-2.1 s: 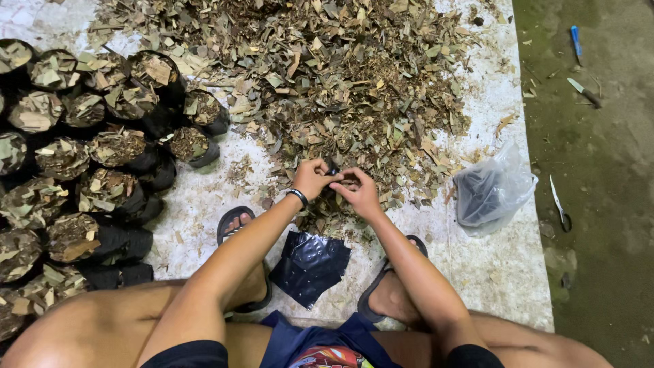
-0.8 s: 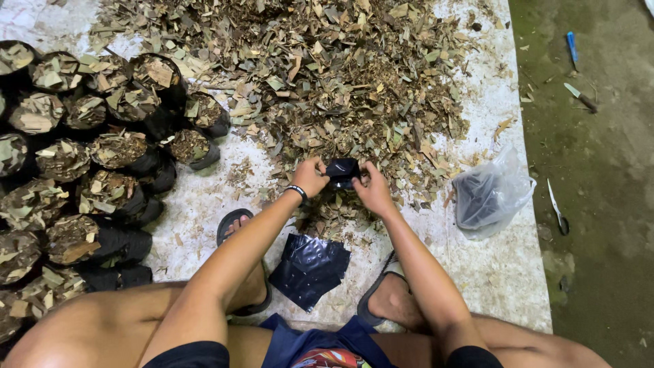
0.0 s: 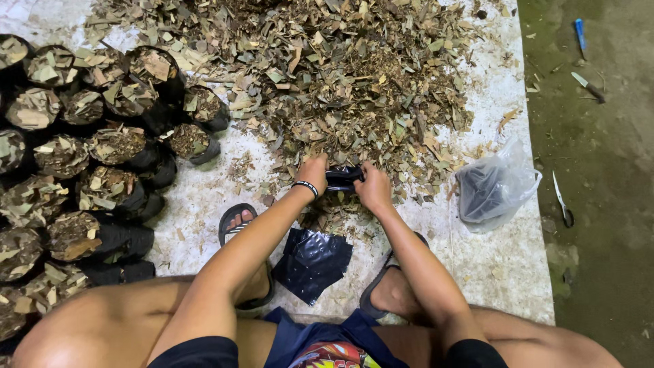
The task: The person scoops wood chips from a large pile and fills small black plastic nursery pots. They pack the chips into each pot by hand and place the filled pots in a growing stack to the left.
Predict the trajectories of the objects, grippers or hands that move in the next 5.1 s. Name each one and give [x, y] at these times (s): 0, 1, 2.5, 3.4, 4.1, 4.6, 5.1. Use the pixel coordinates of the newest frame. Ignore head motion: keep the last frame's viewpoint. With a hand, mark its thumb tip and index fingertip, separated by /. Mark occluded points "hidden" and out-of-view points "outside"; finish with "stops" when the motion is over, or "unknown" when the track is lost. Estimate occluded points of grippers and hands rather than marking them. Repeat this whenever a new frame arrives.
small black plastic nursery pot: [342, 178] [336, 169] [322, 179] [328, 190] [289, 161] [301, 171] [306, 176]
left hand: [320, 174]/[325, 166] [314, 167]/[317, 156] [310, 166]/[316, 158] [319, 192]/[330, 175] [277, 157]/[287, 152] [287, 176]/[295, 162] [294, 186]/[303, 158]
right hand: [357, 182]/[362, 173] [332, 189]/[337, 178] [337, 198]/[332, 191] [324, 221]/[328, 209] [334, 212]/[339, 160] [345, 191]/[329, 180] [364, 179]/[362, 169]

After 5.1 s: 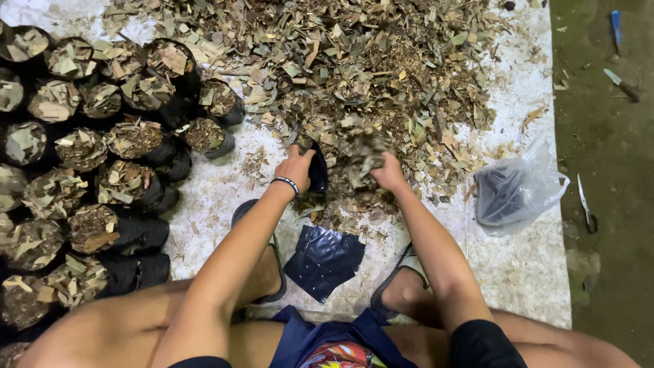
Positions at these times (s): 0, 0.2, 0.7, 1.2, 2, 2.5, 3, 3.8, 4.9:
small black plastic nursery pot: [316, 169] [326, 168] [336, 171] [336, 175] [336, 176] [338, 180] [335, 182] [338, 190] [322, 194]
handful of wood chips: [362, 155] [388, 140] [377, 144] [363, 151] [343, 158] [339, 167] hidden hidden hidden
left hand: [303, 179]/[313, 150] [312, 177]/[320, 149] [325, 183]/[324, 154] [329, 184]/[331, 148] [331, 183]/[322, 167] [326, 180]/[326, 173] [325, 182]/[333, 156] [327, 188]/[327, 155] [323, 168]/[304, 145]
right hand: [374, 172]/[373, 161] [389, 155]/[391, 151] [382, 157]/[383, 155] [366, 162]/[365, 158] [361, 187]/[353, 160] [347, 186]/[343, 171] [348, 193]/[336, 175] [341, 200]/[337, 190] [338, 205]/[325, 186]

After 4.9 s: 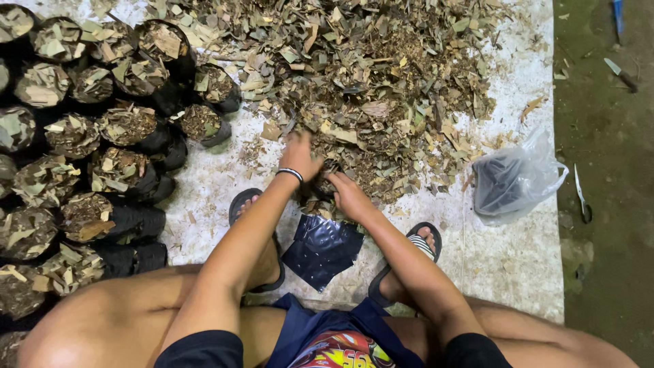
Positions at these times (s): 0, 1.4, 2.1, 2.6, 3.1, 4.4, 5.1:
small black plastic nursery pot: [322, 182] [328, 180] [318, 182] [320, 190] [322, 188] [311, 185] [309, 187]
left hand: [323, 156]/[304, 132] [319, 183]/[312, 177] [315, 177]/[303, 177] [304, 184]/[303, 181] [307, 174]/[304, 173] [299, 181]/[294, 180] [300, 181]/[299, 168]
right hand: [338, 193]/[325, 173] [324, 192]/[322, 167] [331, 197]/[317, 185] [325, 220]/[313, 194] [312, 207]/[312, 182] [308, 213]/[306, 175] [302, 215]/[304, 191]

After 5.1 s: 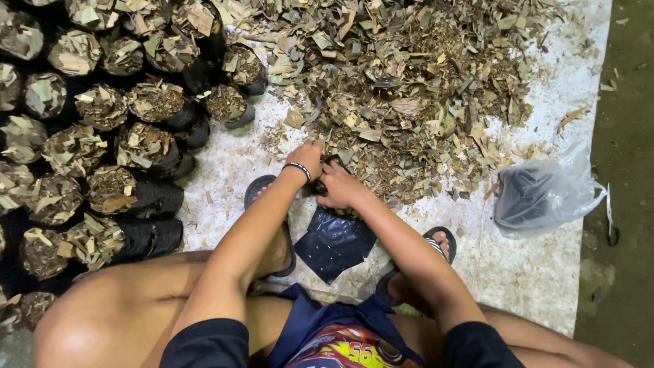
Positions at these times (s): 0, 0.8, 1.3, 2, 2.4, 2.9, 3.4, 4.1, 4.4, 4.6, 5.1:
small black plastic nursery pot: [327, 174] [336, 174] [341, 177] [343, 173] [347, 173] [348, 179] stops
left hand: [319, 166]/[318, 153] [332, 164]/[334, 154] [331, 161]/[334, 159] [337, 170]/[334, 153] [345, 161]/[342, 147] [346, 163]/[353, 156] [342, 161]/[345, 152] [342, 160]/[337, 159] [338, 161]/[340, 158] [338, 163]/[339, 161] [340, 165]/[346, 152]
right hand: [318, 201]/[322, 177] [347, 181]/[342, 168] [323, 207]/[335, 171] [359, 176]/[360, 166] [359, 179]/[358, 168] [330, 202]/[348, 177] [355, 184]/[373, 171] [340, 198]/[345, 170] [330, 198]/[343, 165] [329, 198]/[343, 167] [354, 191]/[368, 179]

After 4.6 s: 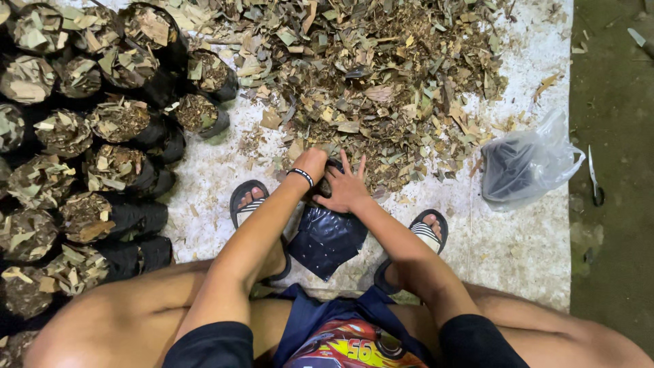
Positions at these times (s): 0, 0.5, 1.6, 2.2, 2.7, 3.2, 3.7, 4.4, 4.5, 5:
small black plastic nursery pot: [328, 178] [329, 178] [328, 176] [323, 179] [332, 177] [338, 168] [337, 174] [335, 170] [335, 170] [330, 175]
handful of wood chips: hidden hidden hidden hidden hidden hidden hidden [375, 145] [356, 151] [332, 166]
left hand: [319, 164]/[320, 162] [321, 166]/[326, 152] [317, 159]/[316, 160] [316, 168]/[314, 165] [328, 163]/[340, 160] [321, 167]/[328, 149] [320, 172]/[332, 155] [332, 181]/[325, 150] stops
right hand: [313, 201]/[324, 168] [337, 191]/[350, 177] [321, 203]/[325, 170] [317, 206]/[324, 176] [349, 198]/[343, 185] [369, 178]/[375, 152] [352, 190]/[351, 157] [373, 155]/[375, 143] [362, 153]/[361, 144] [338, 177]/[332, 156]

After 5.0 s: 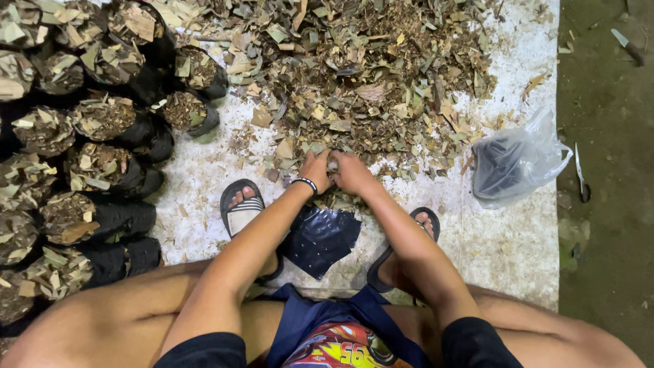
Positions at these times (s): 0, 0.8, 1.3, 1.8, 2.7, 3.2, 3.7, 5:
left hand: [330, 181]/[328, 146] [325, 178]/[327, 147] [327, 182]/[324, 147] [329, 183]/[324, 148] [329, 186]/[328, 149] [326, 185]/[327, 148] [328, 183]/[329, 147] [332, 152]/[328, 141]
right hand: [337, 175]/[332, 154] [332, 199]/[329, 170] [343, 179]/[326, 165] [350, 179]/[359, 160] [336, 196]/[332, 173] [352, 132]/[352, 126] [342, 208]/[332, 179] [336, 189]/[341, 161]

